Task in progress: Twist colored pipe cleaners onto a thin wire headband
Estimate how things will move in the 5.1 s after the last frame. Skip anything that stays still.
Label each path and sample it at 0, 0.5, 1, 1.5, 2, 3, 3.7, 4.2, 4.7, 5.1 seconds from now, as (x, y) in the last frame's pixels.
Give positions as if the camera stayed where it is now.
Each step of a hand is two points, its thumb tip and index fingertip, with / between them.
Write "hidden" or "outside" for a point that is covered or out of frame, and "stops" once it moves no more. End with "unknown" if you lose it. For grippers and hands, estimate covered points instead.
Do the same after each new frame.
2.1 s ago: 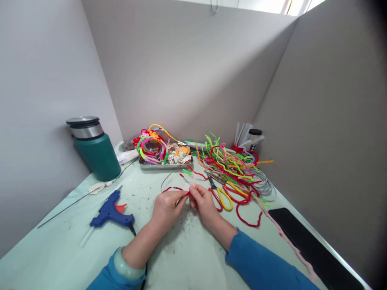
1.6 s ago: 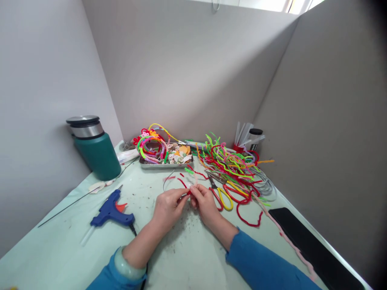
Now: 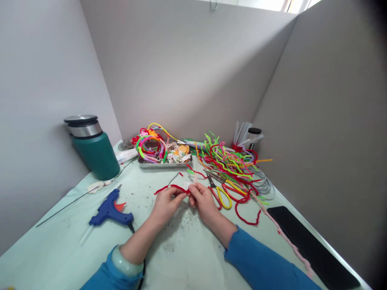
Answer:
red pipe cleaner: (180, 188) (179, 190) (181, 191) (189, 199) (189, 201) (186, 190) (186, 190) (185, 190) (184, 188) (185, 193)
left hand: (185, 193)/(186, 196) (185, 193)/(188, 196) (184, 191)/(185, 193) (188, 193)/(185, 195) (187, 196)/(188, 196) (184, 195)/(187, 190) (186, 194)/(183, 187) (184, 194)/(185, 195) (187, 193)/(188, 194) (183, 189)/(182, 196)

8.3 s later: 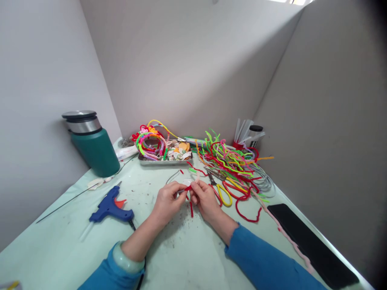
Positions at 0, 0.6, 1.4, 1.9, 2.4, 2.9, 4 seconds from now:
thin wire headband: (168, 180) (166, 178) (175, 181) (171, 179) (179, 175) (175, 180) (175, 179)
left hand: (184, 192)/(189, 191) (183, 192)/(189, 189) (184, 192)/(190, 189) (186, 190)/(188, 184) (185, 187)/(182, 180) (186, 189)/(188, 189) (188, 189)/(187, 192)

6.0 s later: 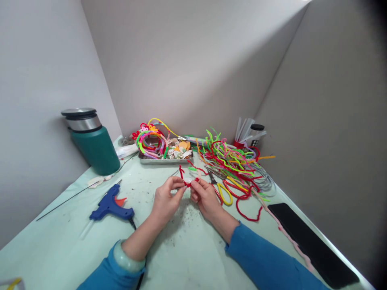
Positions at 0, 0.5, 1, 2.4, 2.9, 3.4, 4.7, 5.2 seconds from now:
thin wire headband: (174, 174) (174, 178) (174, 178) (175, 178) (170, 180) (169, 181) (172, 177) (169, 179)
left hand: (184, 187)/(183, 183) (187, 189)/(188, 188) (186, 189)/(186, 188) (189, 190)/(189, 190) (186, 190)/(189, 190) (185, 192)/(190, 191) (185, 189)/(187, 181) (185, 189)/(189, 186)

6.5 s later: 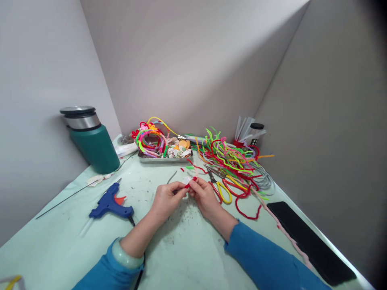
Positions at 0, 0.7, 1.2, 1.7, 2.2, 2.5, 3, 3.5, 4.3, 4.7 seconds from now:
thin wire headband: (170, 179) (167, 179) (175, 174) (176, 171) (175, 173) (173, 172) (172, 175) (171, 176) (166, 179) (167, 178)
left hand: (186, 189)/(190, 190) (186, 189)/(190, 188) (184, 184)/(184, 182) (185, 185)/(180, 177) (183, 184)/(181, 183) (183, 183)/(182, 183) (183, 183)/(184, 188) (187, 188)/(186, 190) (182, 191)/(187, 190) (183, 190)/(187, 186)

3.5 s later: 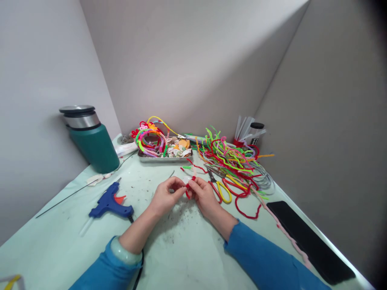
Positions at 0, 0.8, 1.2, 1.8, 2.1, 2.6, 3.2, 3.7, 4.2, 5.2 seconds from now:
left hand: (187, 188)/(185, 189) (182, 191)/(186, 189) (183, 189)/(187, 185) (184, 187)/(182, 176) (184, 187)/(182, 176) (182, 187)/(183, 175) (184, 186)/(187, 185) (185, 187)/(185, 187) (185, 182)/(185, 185) (187, 188)/(188, 190)

